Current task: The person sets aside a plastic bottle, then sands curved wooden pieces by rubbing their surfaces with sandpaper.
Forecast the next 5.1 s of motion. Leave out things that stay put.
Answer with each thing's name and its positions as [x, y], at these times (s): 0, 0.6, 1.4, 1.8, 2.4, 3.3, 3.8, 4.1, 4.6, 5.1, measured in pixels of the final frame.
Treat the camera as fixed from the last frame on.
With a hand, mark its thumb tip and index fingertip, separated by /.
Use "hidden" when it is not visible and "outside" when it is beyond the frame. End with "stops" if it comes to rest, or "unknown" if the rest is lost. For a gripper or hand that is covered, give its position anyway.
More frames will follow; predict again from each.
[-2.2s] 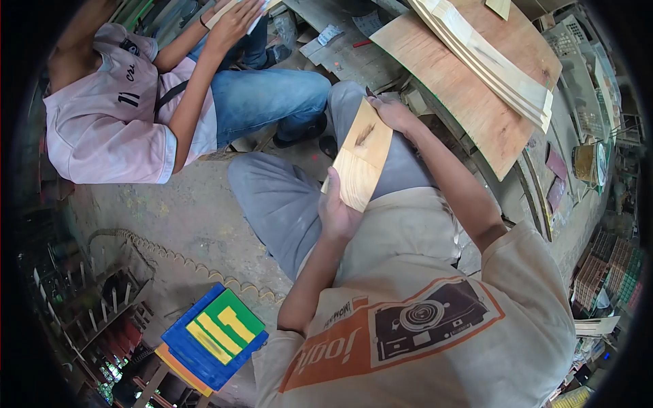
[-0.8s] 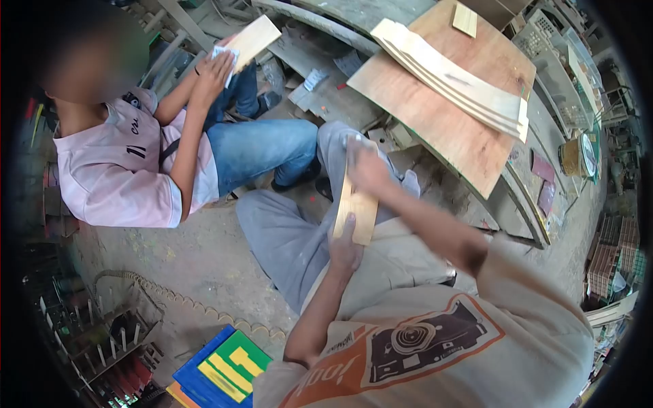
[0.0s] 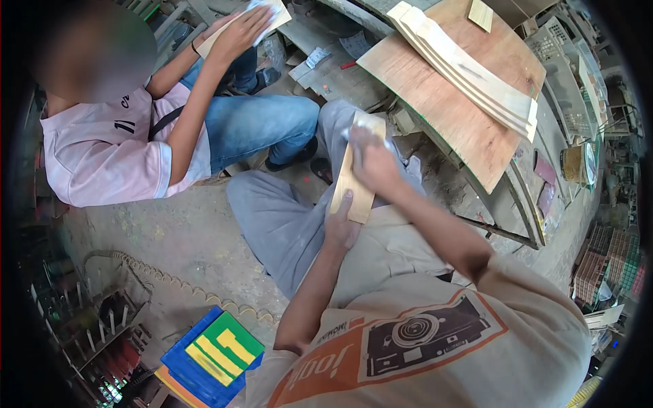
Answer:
curved wooden slat with a dark knot: [357, 168] [360, 164] [367, 170] [365, 171] [367, 171] [362, 167] [361, 167] [351, 166] [344, 174] [252, 248]
red sandpaper with blue-printed white backing: [360, 130] [360, 147] [381, 110] [377, 111] [382, 116] [384, 155] [378, 146] [391, 116] [416, 166] [359, 216]
left hand: [351, 193]/[356, 180] [351, 187]/[356, 172] [352, 199]/[355, 186] [351, 200]/[356, 186] [353, 197]/[357, 186] [350, 194]/[352, 180] [346, 196]/[350, 183] [328, 194]/[329, 186] [284, 184]/[271, 181] [290, 254]/[257, 223]
right hand: [354, 137]/[354, 128] [357, 147]/[356, 131] [372, 126]/[375, 122] [377, 130]/[379, 124] [380, 133]/[382, 127] [379, 156]/[378, 145] [376, 158]/[379, 145] [382, 114]/[384, 117] [402, 158]/[398, 153] [280, 249]/[276, 249]

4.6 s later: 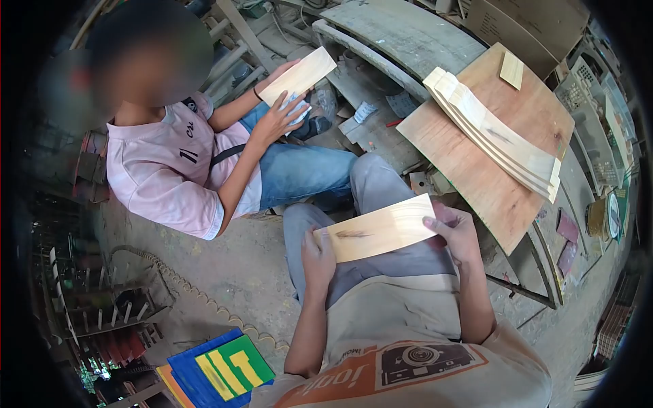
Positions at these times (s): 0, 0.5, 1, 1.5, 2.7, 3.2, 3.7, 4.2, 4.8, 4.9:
curved wooden slat with a dark knot: [375, 231] [287, 281] [298, 277] [286, 284] [289, 289] [285, 293] [275, 299] [273, 301] [294, 287] [297, 285]
red sandpaper with blue-printed white backing: [437, 230] [382, 268] [323, 302] [325, 316] [280, 284] [267, 244] [270, 241] [271, 247] [269, 264] [271, 241]
left hand: [323, 232]/[312, 227] [318, 291]/[296, 262] [271, 284]/[279, 271] [287, 290]/[291, 280] [277, 324]/[278, 311] [273, 321]/[277, 307] [255, 326]/[264, 310] [254, 325]/[262, 310] [291, 317]/[295, 310] [293, 315]/[297, 308]
right hand: [425, 222]/[423, 216] [311, 286]/[307, 286] [320, 286]/[314, 288] [324, 317]/[316, 313] [288, 295]/[265, 277] [276, 259]/[263, 242] [277, 246]/[268, 245] [281, 260]/[273, 263] [287, 271]/[276, 275] [288, 255]/[276, 259]

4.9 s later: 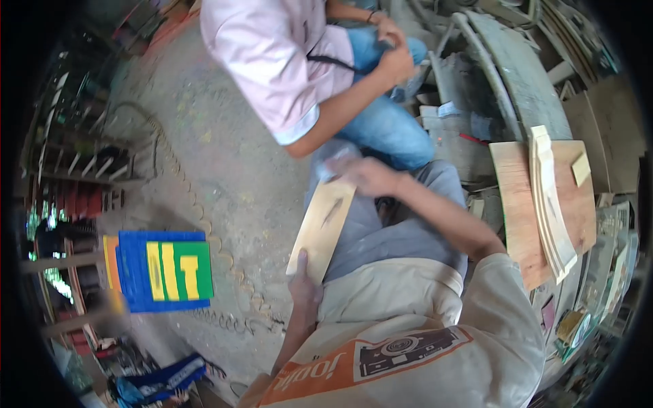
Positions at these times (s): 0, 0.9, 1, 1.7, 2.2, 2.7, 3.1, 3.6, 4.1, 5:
curved wooden slat with a dark knot: [323, 224] [331, 214] [327, 218] [329, 214] [328, 223] [330, 214] [330, 214] [329, 215] [329, 218] [337, 213]
red sandpaper with blue-printed white backing: [333, 166] [312, 242] [324, 187] [319, 206] [332, 159] [309, 236] [307, 242] [317, 231] [343, 176] [336, 156]
left hand: [304, 253]/[307, 247] [321, 260]/[314, 244] [320, 259]/[313, 244] [322, 246]/[318, 238] [323, 247]/[317, 239] [296, 248]/[310, 238] [274, 257]/[304, 240] [290, 248]/[309, 237] [315, 237]/[305, 232] [346, 215]/[332, 208]
right hand: [342, 190]/[326, 186] [338, 230]/[318, 227] [345, 202]/[328, 198] [341, 214]/[324, 206] [346, 179]/[333, 179] [332, 236]/[313, 231] [336, 230]/[317, 226] [339, 233]/[317, 225] [351, 194]/[348, 172] [315, 175]/[346, 138]

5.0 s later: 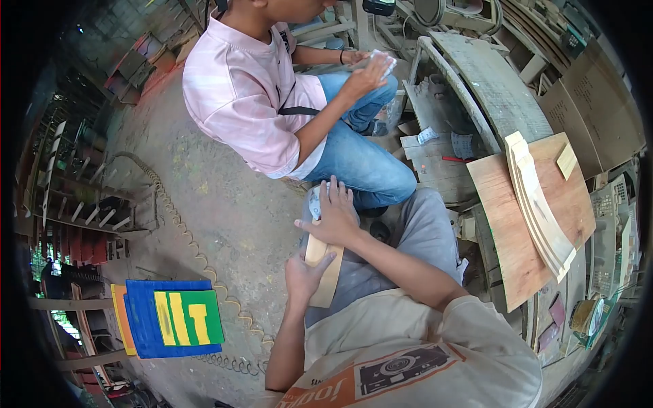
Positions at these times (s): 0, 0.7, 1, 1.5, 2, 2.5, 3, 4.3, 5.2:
curved wooden slat with a dark knot: [325, 255] [339, 246] [340, 244] [343, 247] [339, 246] [345, 252] [342, 246] [340, 244] [366, 210]
red sandpaper with blue-printed white backing: [319, 203] [349, 202] [343, 208] [343, 193] [338, 214] [356, 197] [353, 224] [363, 218] [407, 208]
left hand: [334, 256]/[321, 251] [351, 241]/[328, 244] [344, 240]/[325, 243] [350, 243]/[329, 244] [333, 231]/[326, 243] [328, 232]/[328, 247] [327, 228]/[324, 243] [331, 228]/[321, 240] [357, 244]/[355, 237]
right hand: [302, 223]/[326, 185] [340, 210]/[345, 197] [334, 213]/[339, 202] [340, 205]/[347, 200] [336, 219]/[334, 210] [353, 206]/[356, 205] [352, 231]/[354, 219] [360, 227]/[360, 218] [423, 205]/[407, 199]

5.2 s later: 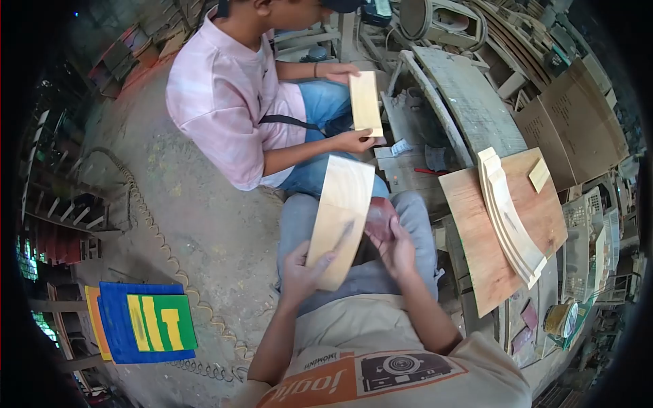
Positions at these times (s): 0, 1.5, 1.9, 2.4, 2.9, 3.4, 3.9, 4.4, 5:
curved wooden slat with a dark knot: [341, 220] [378, 275] [377, 280] [381, 275] [392, 275] [388, 273] [398, 278] [397, 258] [400, 252]
red sandpaper with blue-printed white backing: [380, 218] [422, 227] [410, 243] [400, 247] [385, 261] [385, 263] [456, 209] [417, 250] [413, 250]
left hand: [331, 253]/[329, 246] [367, 272]/[371, 266] [364, 267]/[372, 267] [352, 262]/[369, 265] [363, 263]/[374, 271] [360, 280]/[359, 274] [351, 293]/[351, 282] [338, 294]/[342, 282] [345, 289]/[351, 276]
right hand: [396, 216]/[380, 210] [419, 234]/[414, 229] [408, 262]/[398, 246] [408, 271]/[395, 258] [402, 283]/[389, 272] [402, 283]/[390, 268] [448, 242]/[442, 222] [441, 260]/[431, 241] [450, 250]/[434, 232]

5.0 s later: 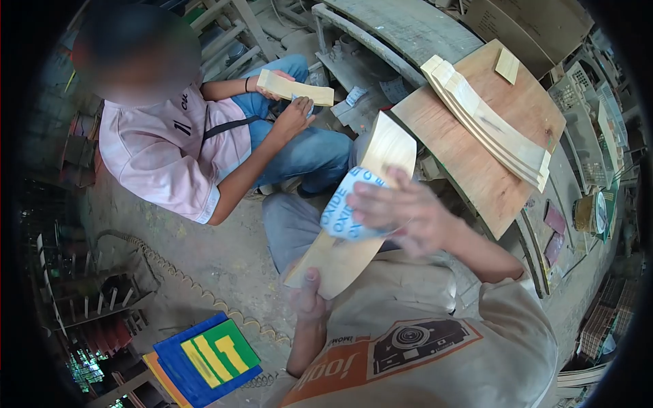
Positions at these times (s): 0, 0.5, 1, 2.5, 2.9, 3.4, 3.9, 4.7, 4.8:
curved wooden slat with a dark knot: [356, 208] [356, 205] [356, 204] [364, 199] [324, 203] [288, 204] [323, 229] [323, 241] [289, 233]
red sandpaper with blue-printed white backing: [356, 205] [381, 133] [355, 188] [414, 170] [390, 185] [372, 204] [321, 181] [290, 176] [310, 231]
left hand: [309, 268]/[318, 251] [308, 254]/[325, 237] [307, 261]/[318, 240] [294, 197]/[286, 173] [284, 217]/[299, 180] [292, 233]/[312, 189] [311, 277]/[332, 215] [334, 296]/[342, 240] [330, 303]/[329, 237]
right hand: [403, 188]/[371, 176] [404, 178]/[379, 159] [400, 187]/[372, 176] [435, 201]/[420, 181] [406, 210]/[389, 195] [392, 236]/[386, 211] [321, 254]/[292, 190] [310, 252]/[277, 201] [321, 275]/[287, 237]

